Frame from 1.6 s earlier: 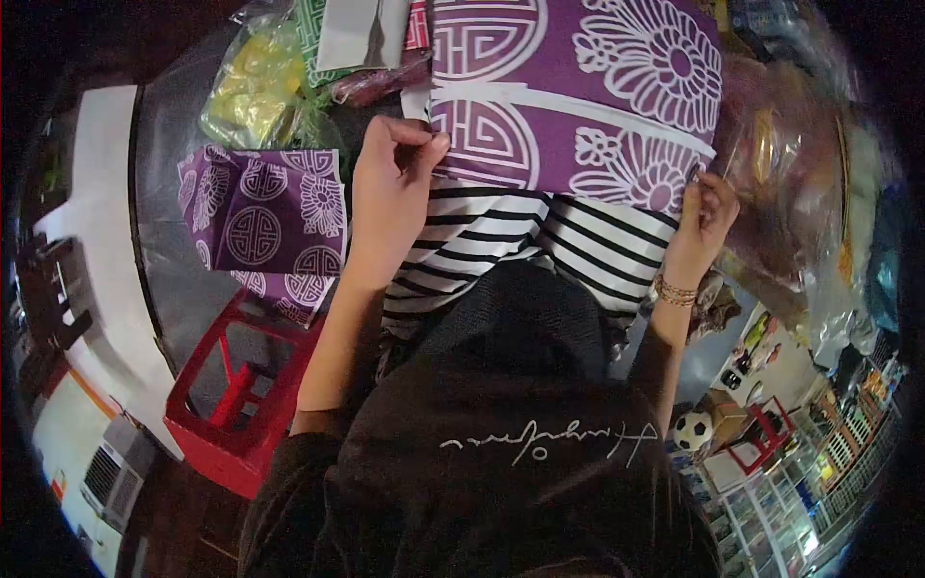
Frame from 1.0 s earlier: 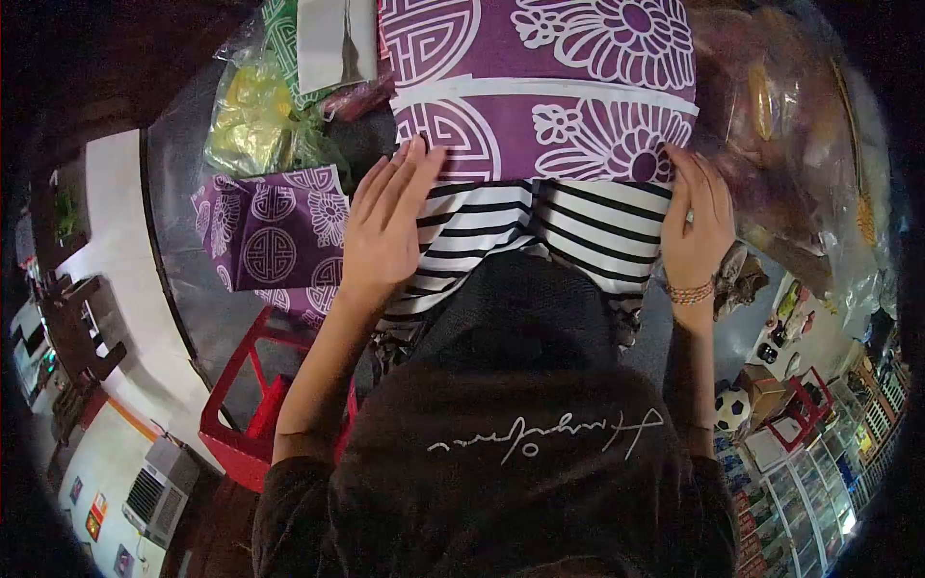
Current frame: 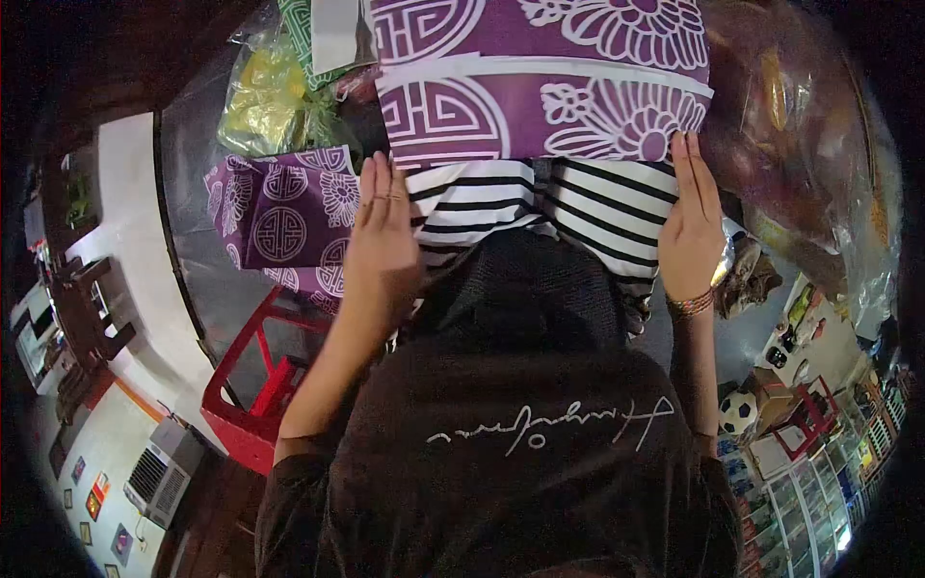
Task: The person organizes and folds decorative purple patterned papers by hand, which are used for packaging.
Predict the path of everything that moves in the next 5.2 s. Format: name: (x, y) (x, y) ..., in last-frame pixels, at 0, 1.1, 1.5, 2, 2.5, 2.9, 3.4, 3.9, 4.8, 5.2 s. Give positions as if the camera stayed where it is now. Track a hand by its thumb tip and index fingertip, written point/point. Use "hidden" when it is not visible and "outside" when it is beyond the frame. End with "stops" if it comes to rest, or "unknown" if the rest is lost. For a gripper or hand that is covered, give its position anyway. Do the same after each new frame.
folded purple paper with white patterns and white seam: (541, 64) (552, 53) (553, 51) (555, 50) (548, 44) (550, 49) (564, 53) (532, 32) (578, 50) (573, 49)
left hand: (407, 219)/(400, 164) (536, 162)/(605, 130) (506, 155)/(552, 106) (419, 121)/(397, 103) (407, 109)/(395, 108) (398, 117)/(388, 110) (397, 121)/(379, 101) (384, 119)/(358, 106) (435, 146)/(393, 108) (431, 145)/(386, 104)
right hand: (686, 199)/(677, 138) (641, 167)/(663, 115) (645, 172)/(659, 121) (663, 153)/(680, 117) (700, 150)/(712, 119) (688, 163)/(714, 122) (478, 169)/(434, 115) (762, 186)/(767, 153) (739, 122)/(730, 132) (709, 128)/(702, 125)

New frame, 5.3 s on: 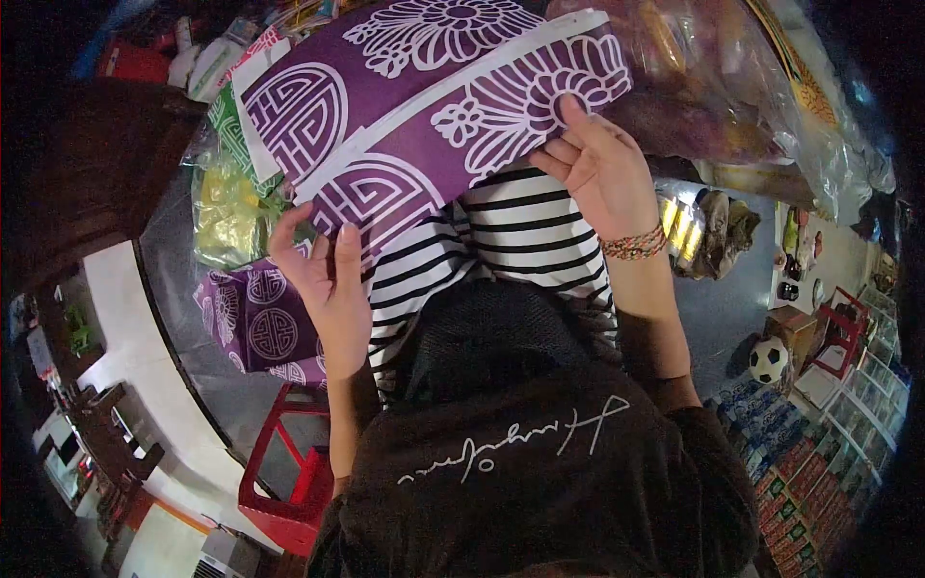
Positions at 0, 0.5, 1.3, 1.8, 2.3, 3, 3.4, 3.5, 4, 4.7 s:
folded purple paper with white patterns and white seam: (426, 101) (423, 106) (419, 112) (395, 116) (424, 107) (417, 104) (400, 86) (400, 81) (428, 69) (432, 47)
left hand: (345, 227)/(304, 206) (341, 232)/(300, 215) (315, 239)/(278, 220) (304, 220)/(288, 199) (306, 186)/(312, 186) (421, 216)/(442, 183) (403, 184)/(413, 147) (372, 171)/(381, 135) (201, 227)/(189, 187) (339, 157)/(334, 124)
right hand: (577, 108)/(570, 117) (618, 93)/(594, 87) (613, 118)/(593, 122) (564, 106)/(558, 114) (598, 120)/(587, 131) (485, 184)/(442, 152) (486, 155)/(460, 133) (492, 144)/(468, 124) (572, 102)/(540, 78) (472, 108)/(444, 73)

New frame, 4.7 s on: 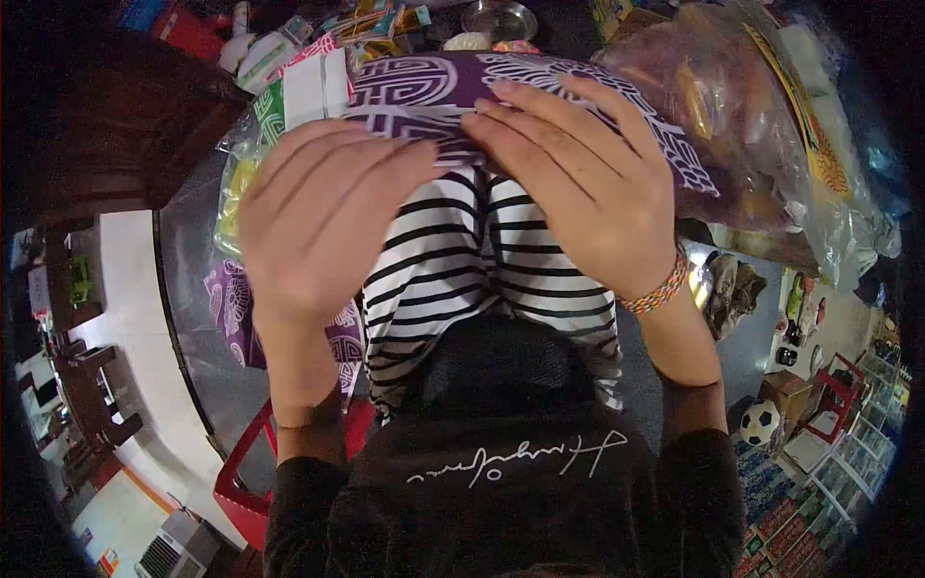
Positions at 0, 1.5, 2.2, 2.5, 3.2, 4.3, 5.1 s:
folded purple paper with white patterns and white seam: (506, 101) (456, 125) (458, 130) (465, 131) (474, 146) (486, 137) (501, 123)
left hand: (408, 182)/(413, 152) (536, 231)/(575, 172) (548, 201)/(574, 146) (545, 197)/(572, 146) (560, 202)/(582, 162) (614, 25)/(592, 26) outside
right hand: (529, 160)/(511, 126) (619, 161)/(615, 149) (621, 149)/(611, 159) (620, 143)/(607, 141) (605, 105)/(592, 111) (598, 55)/(589, 55) (608, 68)/(595, 70)

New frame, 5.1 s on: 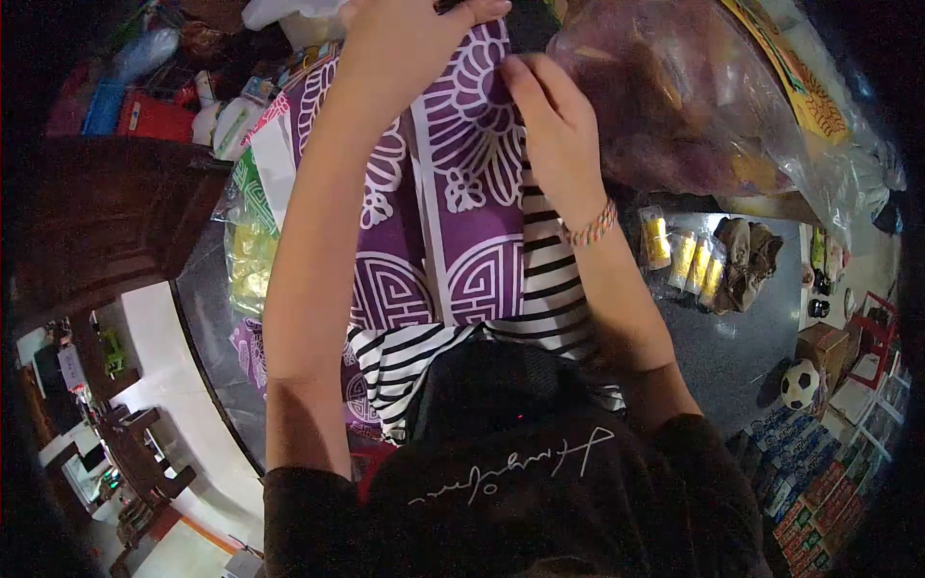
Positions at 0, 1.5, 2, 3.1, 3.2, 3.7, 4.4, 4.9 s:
folded purple paper with white patterns and white seam: (412, 181) (386, 165) (400, 179) (439, 115) (442, 125) (398, 96) (377, 64) (385, 168)
left hand: outside (502, 206)/(514, 146) (437, 266)/(478, 224) (337, 130)/(342, 110) (328, 115)/(335, 106) (278, 62)/(292, 54) (209, 56)/(217, 45) (279, 307)/(282, 285)
right hand: (512, 79)/(505, 82) (555, 127)/(545, 134) (536, 176)/(542, 172) (507, 47)/(503, 38) (516, 37)/(513, 29) outside outside (575, 206)/(572, 185)

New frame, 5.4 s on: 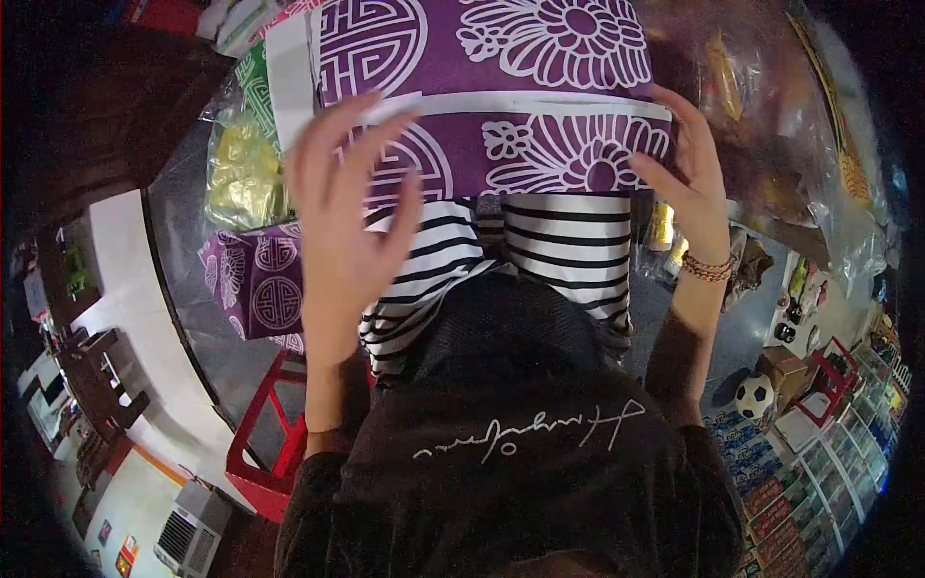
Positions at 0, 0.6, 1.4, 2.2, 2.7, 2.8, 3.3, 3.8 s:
folded purple paper with white patterns and white seam: (488, 95) (511, 107) (572, 110) (556, 110) (523, 103) (515, 105) (496, 89) (487, 79)
left hand: (404, 167)/(405, 110) (592, 153)/(569, 119) (606, 129)/(602, 109) (606, 122)/(595, 105) (618, 135)/(615, 105) (625, 219)/(644, 195) (597, 210)/(593, 187) (563, 172)/(565, 160)
right hand: (637, 157)/(659, 89) (651, 165)/(671, 118) (671, 172)/(660, 144) (654, 167)/(643, 150) (643, 157)/(650, 150) (644, 157)/(650, 151) (645, 148)/(648, 143) (630, 149)/(638, 144)

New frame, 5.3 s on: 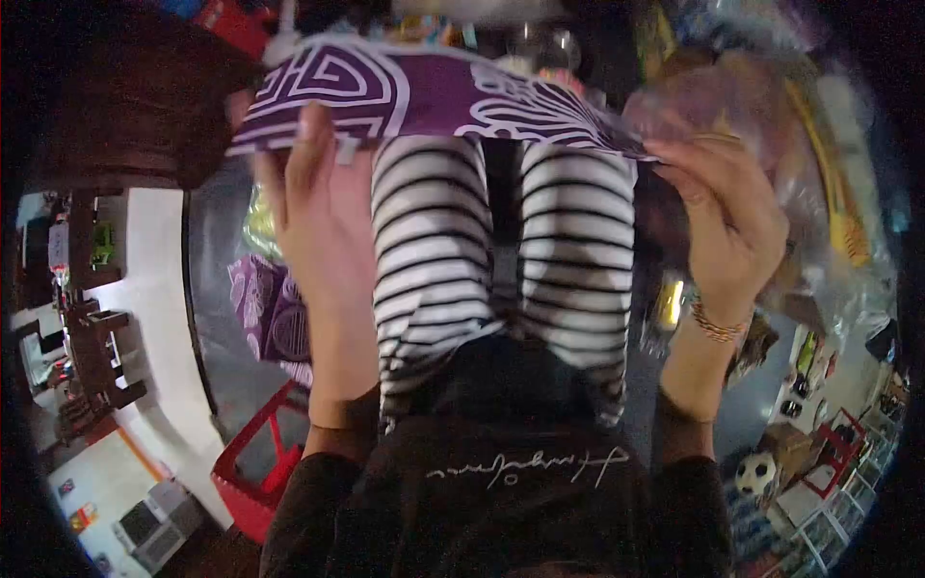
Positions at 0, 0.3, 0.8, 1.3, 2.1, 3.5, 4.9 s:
folded purple paper with white patterns and white seam: (448, 98) (477, 22) (483, 69) (471, 62) (495, 30) (497, 172) (497, 161)
left hand: (304, 133)/(305, 93) (228, 7)/outside (184, 23)/(206, 0) (177, 18)/outside (210, 147)/(171, 110) (514, 194)/(490, 154) (492, 147)/(469, 135)
right hand: (669, 171)/(664, 140) (788, 31)/outside unknown

